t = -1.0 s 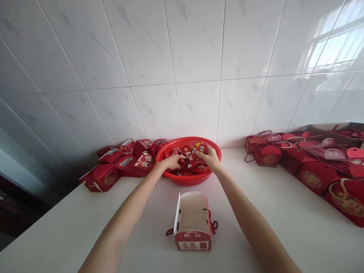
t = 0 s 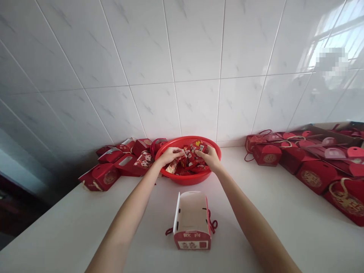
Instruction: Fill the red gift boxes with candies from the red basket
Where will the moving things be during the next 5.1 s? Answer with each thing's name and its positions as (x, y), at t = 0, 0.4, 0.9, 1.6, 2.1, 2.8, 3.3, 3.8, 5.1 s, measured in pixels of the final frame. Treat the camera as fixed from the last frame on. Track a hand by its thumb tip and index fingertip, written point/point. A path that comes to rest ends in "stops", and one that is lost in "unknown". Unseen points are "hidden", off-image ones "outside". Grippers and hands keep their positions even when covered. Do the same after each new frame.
red gift box with white label: (192, 225) (192, 225) (192, 225) (192, 225) (192, 225) (192, 225) (192, 225) (192, 225) (195, 204)
bunch of red candy packets: (198, 146) (198, 146) (199, 146) (200, 146) (200, 146) (194, 142) (193, 151) (189, 186) (186, 166)
left hand: (186, 153)/(185, 154) (181, 157)/(184, 157) (181, 151)/(184, 152) (180, 147)/(179, 146) (180, 147)/(180, 146) (181, 152)/(180, 145) (183, 161)/(181, 152) (186, 196)/(183, 193) (181, 190)/(181, 189)
right hand: (194, 150)/(197, 148) (194, 150)/(197, 148) (194, 150)/(197, 148) (195, 149)/(198, 147) (195, 148)/(199, 146) (193, 147)/(194, 142) (193, 159)/(191, 149) (196, 198)/(189, 188) (184, 176)/(188, 175)

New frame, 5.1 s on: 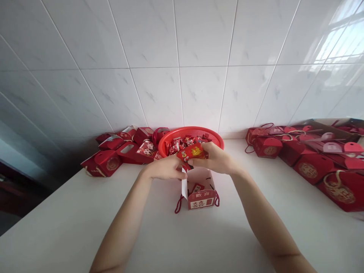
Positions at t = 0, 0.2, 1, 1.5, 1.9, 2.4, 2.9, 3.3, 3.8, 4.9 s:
red gift box with white label: (199, 190) (199, 189) (199, 191) (200, 191) (202, 192) (201, 193) (202, 193) (206, 195) (206, 194) (214, 187)
bunch of red candy packets: (192, 154) (195, 161) (196, 186) hidden hidden hidden hidden hidden hidden hidden
left hand: (186, 177)/(186, 176) (185, 176)/(188, 175) (183, 178)/(194, 173) (193, 175)/(193, 175) (200, 174)/(195, 176) (202, 174)/(198, 174) (198, 183)/(201, 178) (199, 181)/(203, 179) (200, 189)/(203, 181) (213, 162)/(214, 154)
right hand: (190, 163)/(194, 163) (195, 170)/(193, 165) (203, 173)/(197, 177) (211, 181)/(202, 176) (206, 187)/(201, 177) (202, 190)/(204, 182) (206, 195)/(199, 192) (210, 184)/(209, 181) (213, 186)/(208, 184) (215, 157)/(215, 159)

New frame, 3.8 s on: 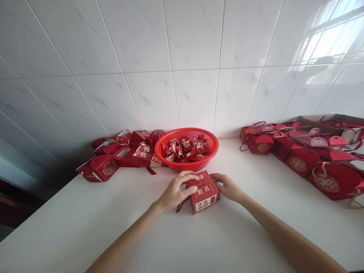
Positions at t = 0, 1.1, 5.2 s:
red gift box with white label: (202, 193) (209, 184) (268, 151)
left hand: (197, 187)/(199, 180) (207, 160)/(208, 153) (76, 166)/(74, 158)
right hand: (210, 184)/(205, 183) (208, 155)/(209, 158) (208, 213)/(200, 216)

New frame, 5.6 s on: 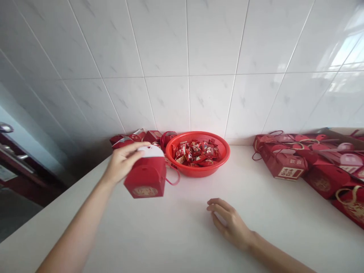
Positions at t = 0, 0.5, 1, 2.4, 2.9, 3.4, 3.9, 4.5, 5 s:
red gift box with gold emblem: (146, 175) (205, 190) (203, 194) (198, 194) (199, 198) stops
left hand: (144, 152)/(149, 146) (202, 169)/(212, 173) (192, 172)/(205, 179) (195, 191)/(203, 174) (178, 193)/(188, 183) (192, 181)/(198, 171) (190, 160)/(188, 152) (194, 149)/(196, 138) (196, 148)/(198, 137)
right hand: (215, 212)/(207, 212) (212, 185)/(205, 191) (209, 181)/(210, 190) (203, 196)/(211, 189) (209, 197)/(209, 181) (204, 190)/(206, 173) (215, 165)/(212, 154) (210, 155)/(207, 149) (196, 146)/(200, 145)

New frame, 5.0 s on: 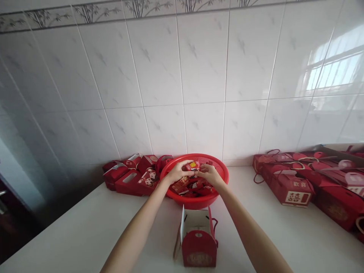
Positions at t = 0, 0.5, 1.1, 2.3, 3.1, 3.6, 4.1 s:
red candy packet with yellow logo: (192, 166) (211, 157) (210, 157) (214, 157) stops
small gold and red candy packet: hidden (193, 176) (191, 169) hidden hidden hidden hidden
left hand: (194, 173)/(195, 161) (194, 183)/(191, 178) (184, 165)/(189, 167) (198, 177)/(194, 182) (192, 187)/(198, 189) (198, 197)/(200, 190) (197, 197)/(198, 195)
right hand: (193, 171)/(198, 169) (209, 162)/(213, 162) (210, 161)/(211, 161) (214, 159)/(215, 161) stops

